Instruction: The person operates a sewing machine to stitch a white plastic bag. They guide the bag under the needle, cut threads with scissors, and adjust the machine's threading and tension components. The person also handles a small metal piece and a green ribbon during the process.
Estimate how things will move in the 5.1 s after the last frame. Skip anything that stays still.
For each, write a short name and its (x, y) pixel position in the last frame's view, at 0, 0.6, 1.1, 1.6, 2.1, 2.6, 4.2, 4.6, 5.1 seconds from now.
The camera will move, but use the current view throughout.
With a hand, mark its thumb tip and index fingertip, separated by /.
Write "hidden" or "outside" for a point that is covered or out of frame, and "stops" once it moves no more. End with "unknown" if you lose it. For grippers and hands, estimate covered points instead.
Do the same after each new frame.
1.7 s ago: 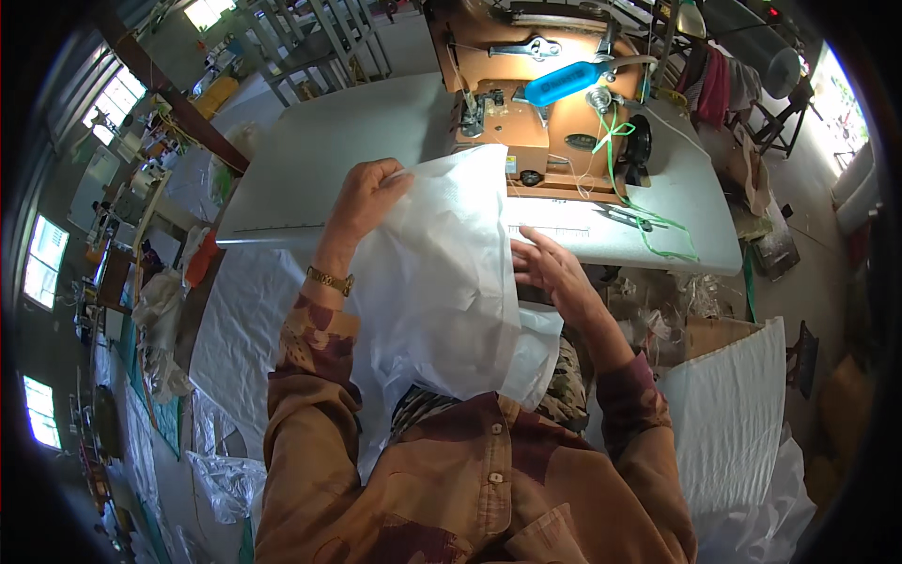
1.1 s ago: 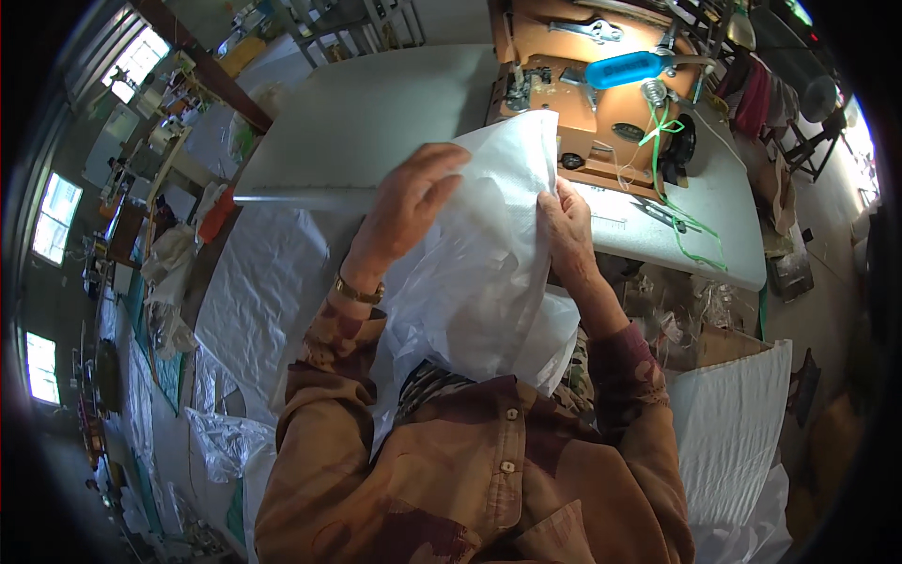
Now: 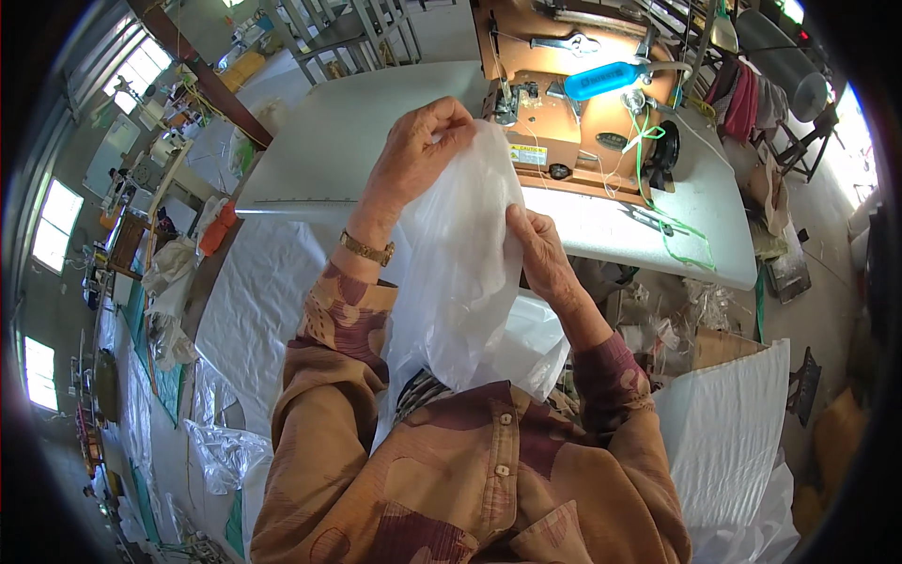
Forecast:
white translucent plastic bag: (454, 268) (465, 266) (459, 278) (467, 263) (478, 257) (476, 260) (471, 259) (473, 246) (477, 237)
left hand: (476, 129)/(465, 129) (503, 127)/(485, 131) (505, 129)/(480, 137) (506, 90)/(483, 108) (505, 88)/(487, 107) (495, 91)/(486, 109) (492, 120)/(482, 140) (501, 113)/(496, 130) (496, 123)/(491, 114)
right hand: (510, 207)/(487, 228) (521, 183)/(507, 195) (504, 175)/(504, 202) (541, 177)/(552, 162) (522, 181)/(534, 179) (512, 156)/(527, 133) (542, 176)/(537, 145) (510, 140)/(504, 125) (513, 144)/(512, 133)

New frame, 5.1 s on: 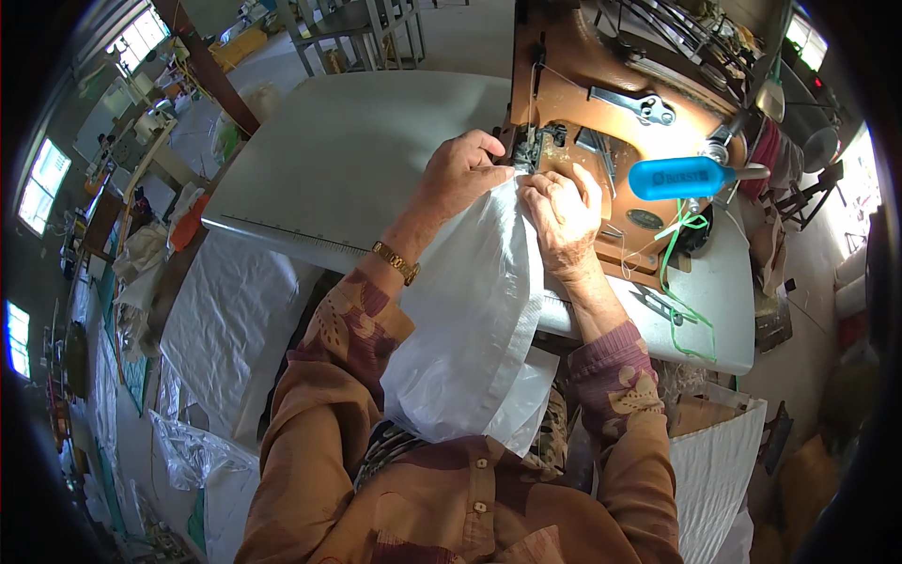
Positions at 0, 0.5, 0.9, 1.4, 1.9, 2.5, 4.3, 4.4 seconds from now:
white translucent plastic bag: (465, 310) (466, 309) (465, 309) (465, 312) (458, 323) (458, 321) (414, 360) (414, 360)
left hand: (506, 169)/(500, 155) (503, 152)/(501, 146) (505, 150)/(503, 145) (505, 149)/(505, 145) (499, 147)/(499, 141) (492, 144)/(494, 139) (380, 421)/(327, 386) (377, 423)/(324, 387)
right hand: (523, 202)/(525, 190) (524, 192)/(525, 181) (530, 197)/(521, 173) (520, 199)/(519, 179) (513, 196)/(516, 175) (512, 195)/(516, 178) (541, 299)/(567, 261) (526, 343)/(559, 303)

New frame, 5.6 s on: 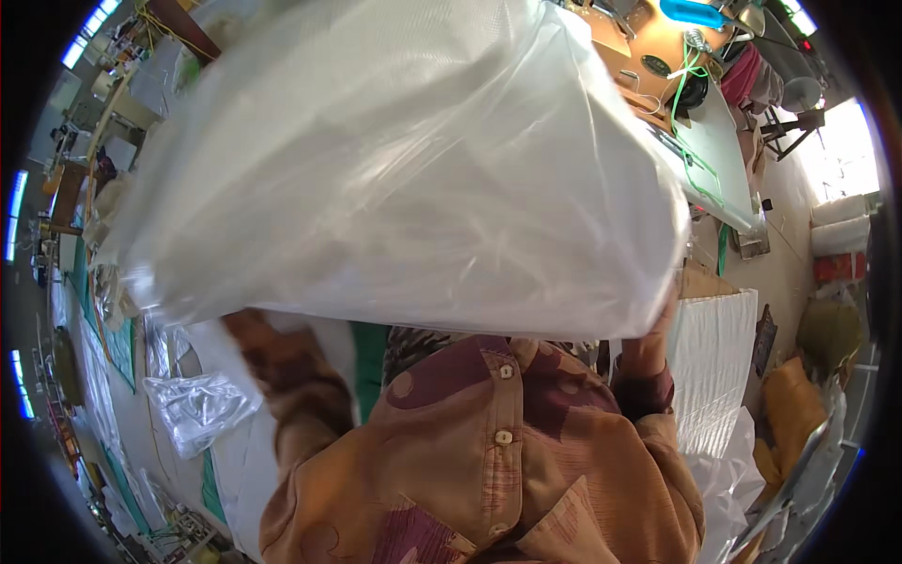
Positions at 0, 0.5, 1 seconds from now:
white translucent plastic bag: (409, 183) (307, 141) (365, 205)
left hand: (214, 237)/(169, 229) (115, 186)/(108, 159) (375, 177)/(393, 143)
right hand: (644, 282)/(628, 234) (399, 262)/(375, 244) (450, 212)/(451, 206)

